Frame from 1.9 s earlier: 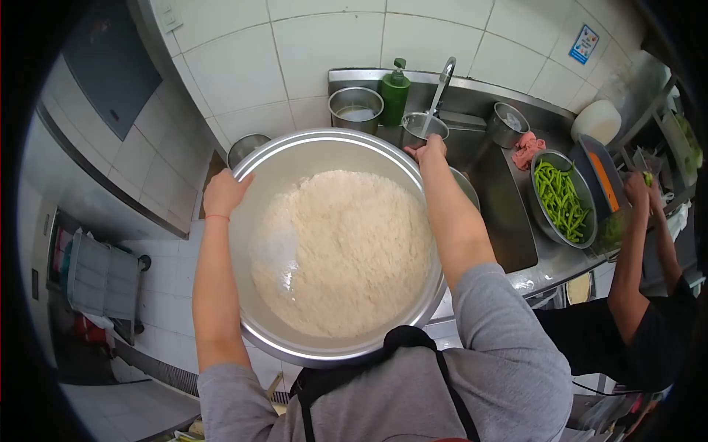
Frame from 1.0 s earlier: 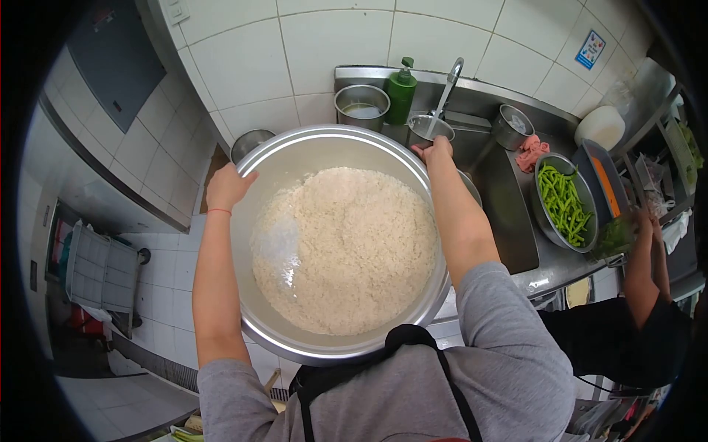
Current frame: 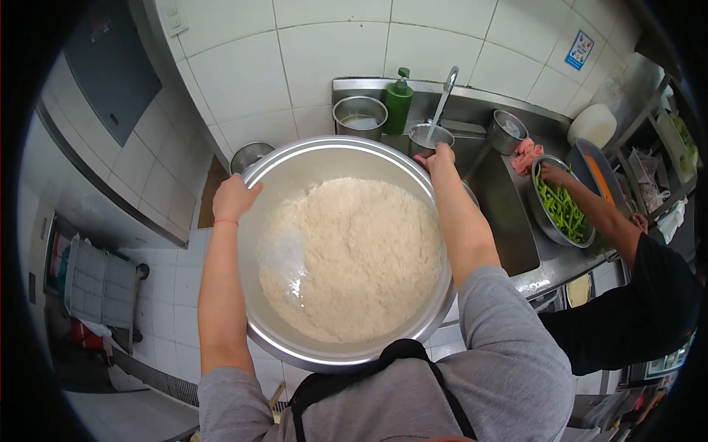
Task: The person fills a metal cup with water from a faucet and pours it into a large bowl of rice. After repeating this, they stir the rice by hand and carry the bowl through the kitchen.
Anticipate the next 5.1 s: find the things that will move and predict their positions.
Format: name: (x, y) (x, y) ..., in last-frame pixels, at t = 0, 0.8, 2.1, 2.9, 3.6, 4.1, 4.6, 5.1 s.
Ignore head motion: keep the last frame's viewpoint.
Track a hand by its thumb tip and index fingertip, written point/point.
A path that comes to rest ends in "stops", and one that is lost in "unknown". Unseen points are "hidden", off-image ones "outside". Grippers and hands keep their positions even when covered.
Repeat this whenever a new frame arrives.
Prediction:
small metal cup: (430, 140) (425, 142) (426, 136) (371, 105) (420, 131) (420, 133) stops
right hand: (437, 141)/(445, 145) (433, 144)/(433, 143) (434, 141)/(440, 139) (397, 115)/(395, 89) (424, 134)/(423, 135) (424, 136)/(424, 136) stops

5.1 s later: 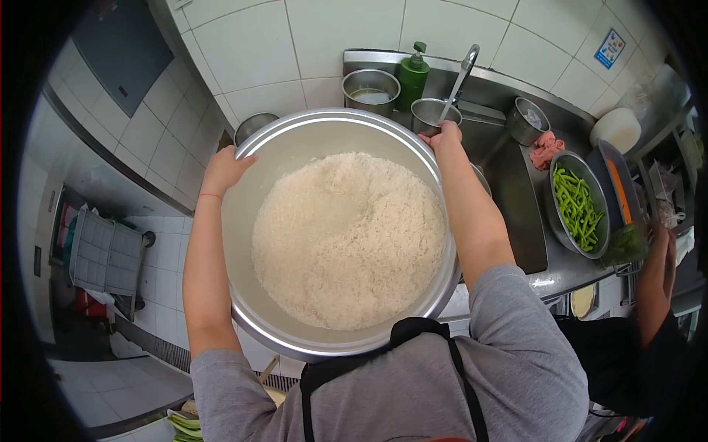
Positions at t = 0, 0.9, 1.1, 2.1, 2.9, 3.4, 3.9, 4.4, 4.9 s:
small metal cup: (436, 117) (436, 120) (435, 120) (436, 122) (437, 118) (435, 106) (378, 89) (422, 87) (437, 108)
right hand: (439, 121)/(438, 118) (439, 121)/(439, 121) (439, 122)/(440, 120) (440, 123)/(439, 124) (440, 121)/(443, 120) (442, 114)/(448, 111) (400, 101)/(408, 64) (432, 98)/(440, 92) (436, 109)/(442, 116)

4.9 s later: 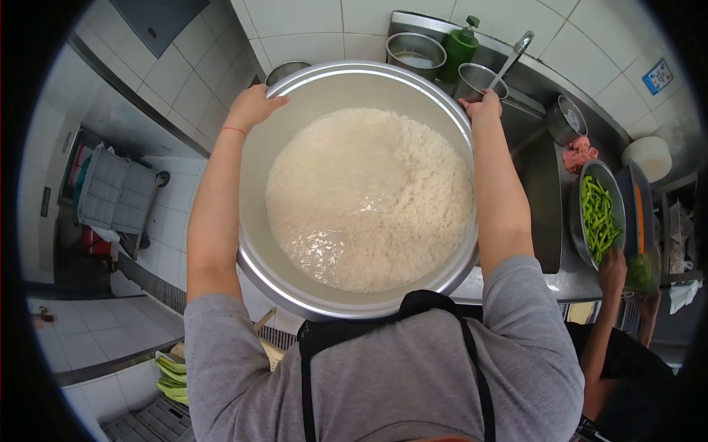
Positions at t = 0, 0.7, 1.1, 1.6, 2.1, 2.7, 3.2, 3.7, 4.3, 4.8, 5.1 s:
small metal cup: (481, 84) (480, 84) (479, 84) (480, 91) (476, 102) (471, 107) (467, 123) (468, 123) (479, 94) (481, 68) (454, 57)
right hand: (480, 85)/(485, 93) (481, 84)/(484, 90) (481, 85)/(483, 91) (486, 92)/(485, 93) (486, 103)/(485, 108) (483, 108)/(480, 113) (475, 125)/(473, 128) (476, 124)/(474, 127) (489, 89)/(489, 95) (495, 72)/(494, 72) (470, 73)/(491, 51)

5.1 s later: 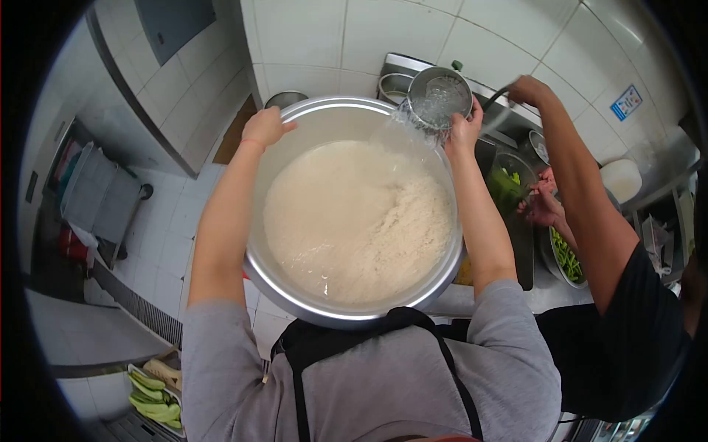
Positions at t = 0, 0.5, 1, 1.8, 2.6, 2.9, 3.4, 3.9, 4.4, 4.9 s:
small metal cup: (438, 98) (412, 79) (441, 108) (445, 107) stops
right hand: (451, 112)/(469, 93) (435, 102)/(444, 71) (450, 121)/(445, 114) stops

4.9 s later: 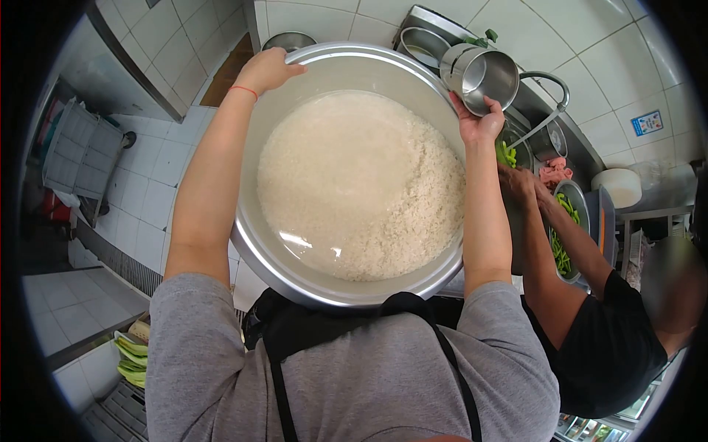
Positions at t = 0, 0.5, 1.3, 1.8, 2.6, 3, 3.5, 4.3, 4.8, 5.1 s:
small metal cup: (481, 80) (480, 79) (481, 80) (481, 80) (479, 80) (481, 80) (484, 78) (488, 101) stops
large metal bowl of rice: (352, 177) (352, 176) (353, 176) (354, 176) (358, 177) (359, 177) (361, 177) (362, 178) stops
right hand: (487, 94)/(478, 83) (487, 94)/(478, 83) (486, 94)/(479, 82) (487, 95)/(479, 82) (487, 95)/(478, 84) (488, 94)/(478, 84) (496, 95)/(483, 85) (493, 105)/(486, 105) stops

